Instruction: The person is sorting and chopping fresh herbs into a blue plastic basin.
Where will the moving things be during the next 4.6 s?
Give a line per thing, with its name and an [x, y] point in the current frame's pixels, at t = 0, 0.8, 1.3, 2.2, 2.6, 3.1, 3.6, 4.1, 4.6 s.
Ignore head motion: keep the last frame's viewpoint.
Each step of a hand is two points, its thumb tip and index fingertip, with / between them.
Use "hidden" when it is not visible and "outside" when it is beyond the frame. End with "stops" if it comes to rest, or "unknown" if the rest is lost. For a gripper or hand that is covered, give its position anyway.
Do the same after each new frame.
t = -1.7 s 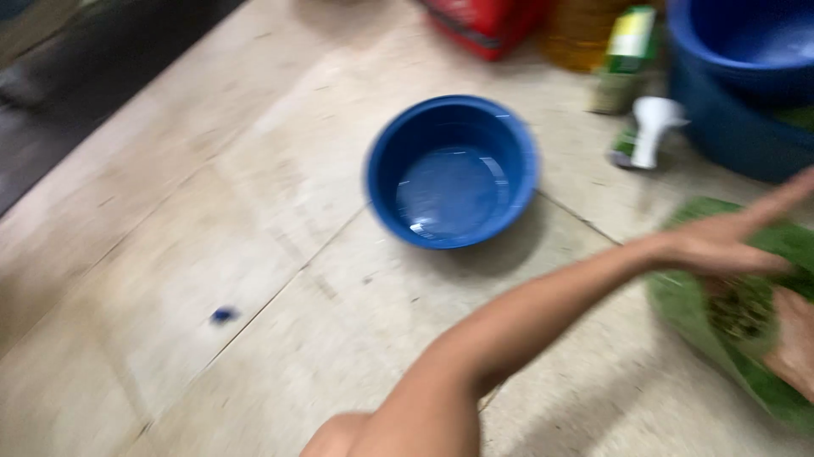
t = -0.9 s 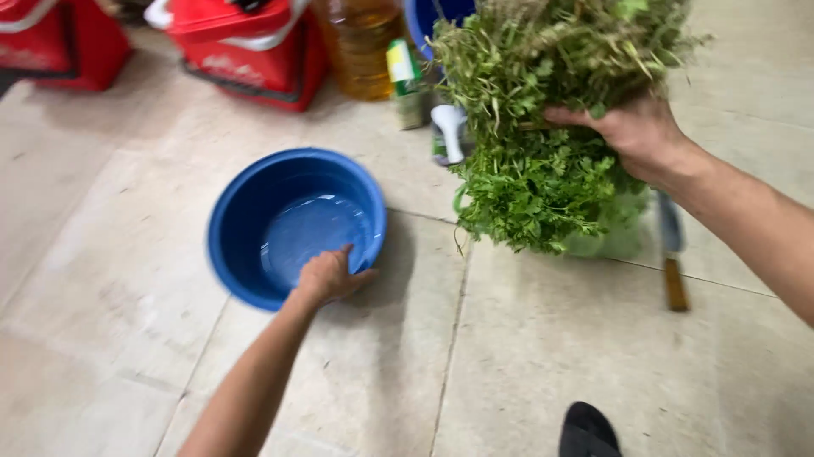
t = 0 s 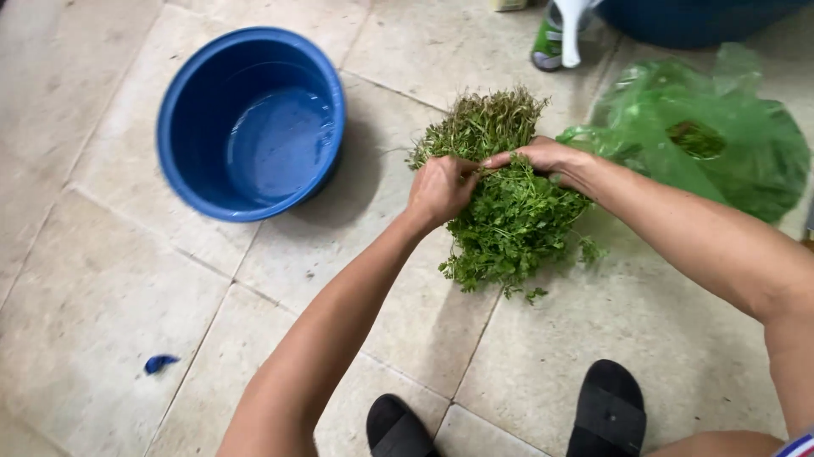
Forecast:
knife with wooden handle: hidden outside [751, 162] [559, 237] [577, 227] outside outside stops
large bundle of green herbs: [501, 190] [529, 194] [521, 194] [520, 196] [524, 194] [524, 194] [524, 194] [515, 190] [514, 189]
left hand: [474, 174]/[478, 168] [499, 181]/[494, 177] [490, 178]/[487, 183] [484, 178]/[491, 177] [471, 177]/[471, 175] [421, 210]/[410, 203] [413, 160]/[387, 142] [492, 177]/[480, 202] [483, 182]/[477, 179]
right hand: [490, 166]/[491, 168] [793, 252]/outside [720, 183]/[738, 161] [566, 257]/[565, 246] [591, 250]/[585, 235] [808, 268]/outside [718, 164]/[713, 156] [524, 165]/[579, 130] [530, 165]/[576, 127]

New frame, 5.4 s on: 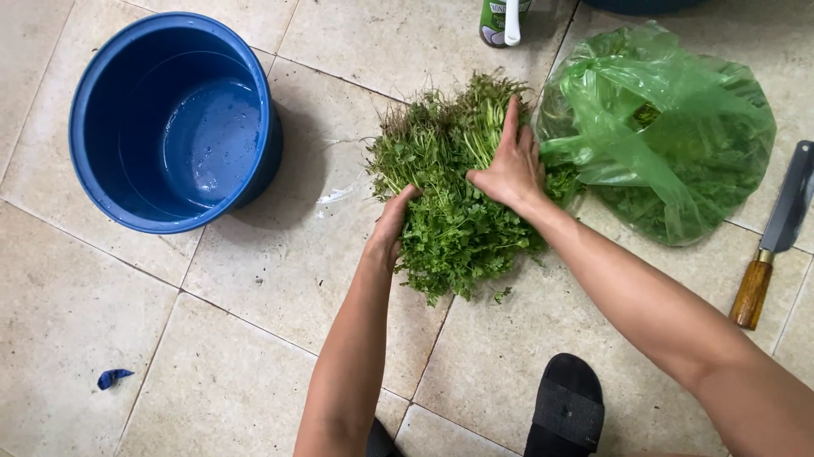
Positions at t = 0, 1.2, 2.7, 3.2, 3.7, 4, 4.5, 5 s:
large bundle of green herbs: [464, 188] [483, 174] [495, 161] stops
smaller bunch of leafy herbs: hidden [422, 214] [237, 260] [322, 267] [317, 290] [340, 281] [363, 277] [374, 244]
thin dry stalk: hidden hidden hidden [365, 189] [386, 43] [412, 67] stops
left hand: [418, 189]/[423, 190] [416, 182]/[424, 180] [298, 269]/[319, 261] [323, 276]/[340, 268] [324, 258]/[342, 250] [331, 263]/[348, 254] [354, 265]/[363, 231] [376, 254]/[327, 206]
right hand: [470, 182]/[521, 98] [444, 190]/[453, 163] [444, 206]/[435, 167] [370, 208]/[370, 196] [385, 109]/[395, 81] [352, 230]/[350, 218] [370, 242]/[376, 209] [376, 199]/[367, 197]

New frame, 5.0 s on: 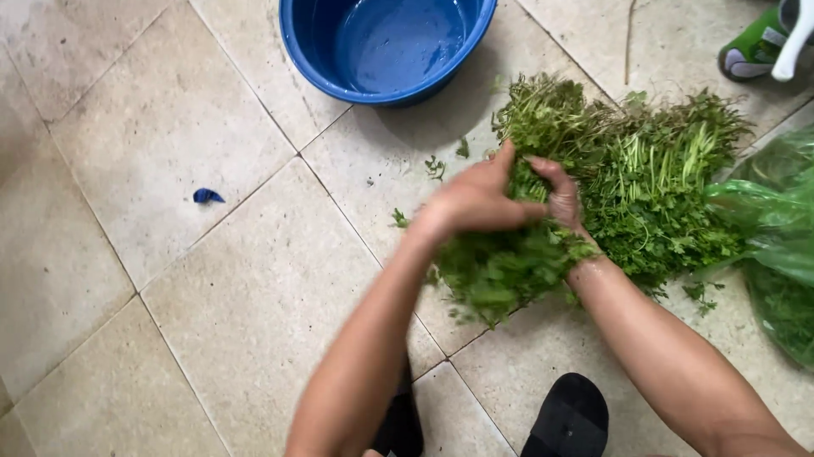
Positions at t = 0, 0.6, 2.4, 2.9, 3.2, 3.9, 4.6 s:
knife with wooden handle: hidden hidden [807, 378] [469, 232] [467, 223] [465, 211] [475, 210]
smaller bunch of leafy herbs: [521, 203] [507, 215] [414, 208] [411, 207] [411, 207] [409, 207] [375, 219]
clump of herb root ends: hidden hidden hidden hidden hidden [466, 161] [488, 163]
left hand: [543, 211]/[508, 143] [535, 220]/[477, 145] [435, 198]/[422, 173] [433, 202]/[422, 187] [433, 202]/[424, 193] [429, 200]/[422, 194] [384, 209]/[375, 182]
right hand: [542, 163]/[527, 157] [518, 204]/[498, 190] outside/[789, 320] [474, 255]/[477, 225] [476, 249]/[478, 218] [472, 233]/[473, 211] [479, 247]/[483, 214]

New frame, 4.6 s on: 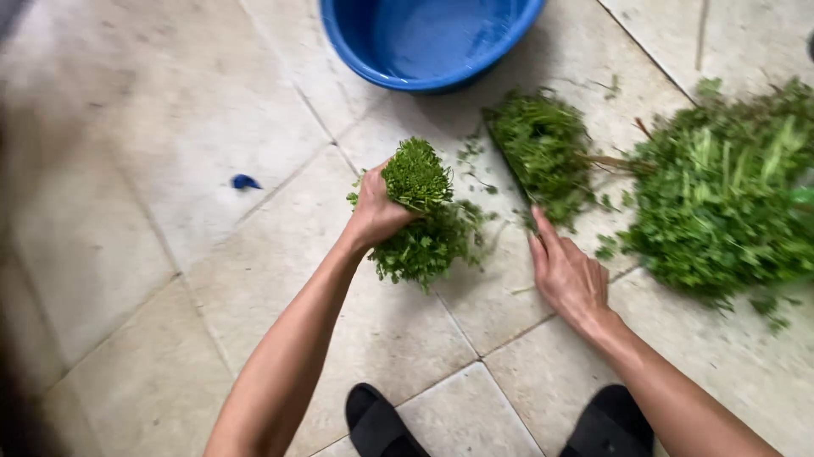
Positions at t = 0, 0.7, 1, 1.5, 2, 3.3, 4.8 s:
blue plastic basin: [430, 28] outside [410, 64] [387, 139] stops
knife with wooden handle: [525, 203] [497, 237] stops
smaller bunch of leafy herbs: [420, 209] [221, 91] [227, 71] [326, 127] [350, 135] [355, 144] [355, 151]
left hand: [430, 199]/[422, 170] [210, 44]/[182, 19] [226, 18]/outside [353, 122]/[336, 42] [365, 151]/[339, 46] [325, 76]/[339, 66] [371, 167]/[378, 133]
right hand: [529, 243]/[534, 208] [447, 101]/[412, 59] [411, 176]/[391, 167] [304, 146]/outside [327, 87]/outside [351, 93]/outside [329, 92]/[383, 10]

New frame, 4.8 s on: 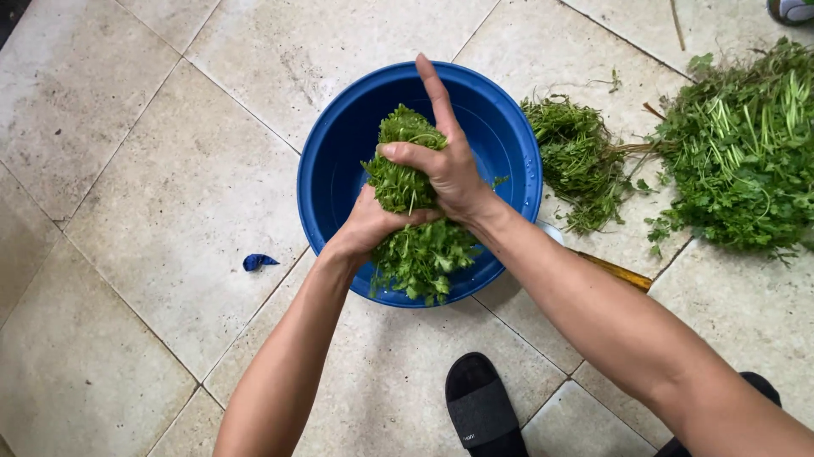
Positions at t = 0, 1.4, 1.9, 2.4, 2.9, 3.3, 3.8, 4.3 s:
knife with wooden handle: [568, 250] [697, 214] [454, 163] [442, 190] [446, 194] [439, 192] [512, 139] [530, 148]
smaller bunch of leafy herbs: [415, 203] [398, 175] [401, 186] [400, 183] [408, 187] [411, 191] [385, 171] [370, 171]
left hand: [431, 216]/[422, 179] [403, 171]/[391, 163] [403, 174]/[391, 169] [402, 172]/[392, 169] [416, 176]/[398, 173] [416, 181]/[400, 175] [390, 174]/[371, 164] [380, 175]/[361, 165]
right hand: [391, 149]/[425, 55] [749, 280]/[750, 255] [475, 219]/[474, 176] [447, 222]/[449, 187] [453, 221]/[456, 195] [449, 218]/[449, 187] [530, 188]/[531, 148] [548, 199]/[551, 157]

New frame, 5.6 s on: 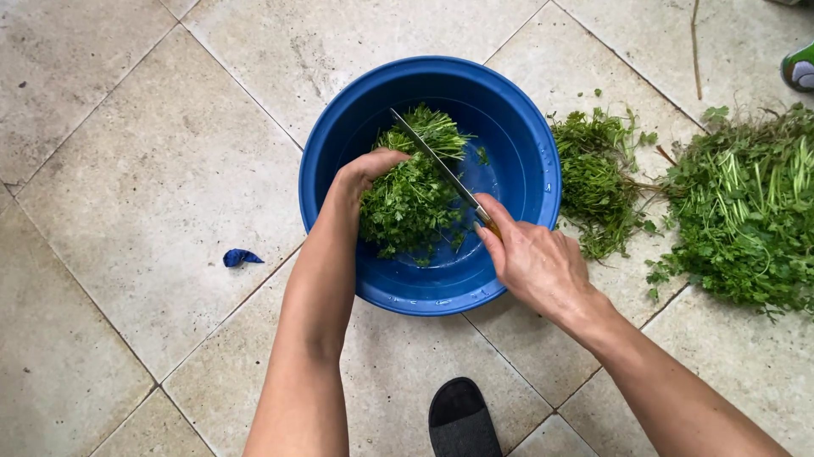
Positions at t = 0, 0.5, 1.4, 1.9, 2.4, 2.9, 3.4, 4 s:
knife with wooden handle: [466, 194] [465, 186] [521, 179] [496, 117] stops
smaller bunch of leafy herbs: [411, 188] [409, 190] [390, 174] [388, 187] [435, 196] [453, 216] [442, 212] [406, 179]
left hand: [411, 157]/[398, 153] [410, 159]/[399, 157] [396, 171]/[398, 121] [395, 188]/[392, 146] [459, 188]/[400, 72] [423, 165]/[394, 93] [468, 227]/[453, 174] [430, 185]/[432, 167]
right hand: [481, 233]/[482, 191] [478, 218]/[477, 184] [533, 224]/[535, 180] [518, 164]/[514, 123] [398, 191]/[445, 57] [411, 186]/[410, 96] [407, 157]/[414, 73] [414, 118]/[418, 86]

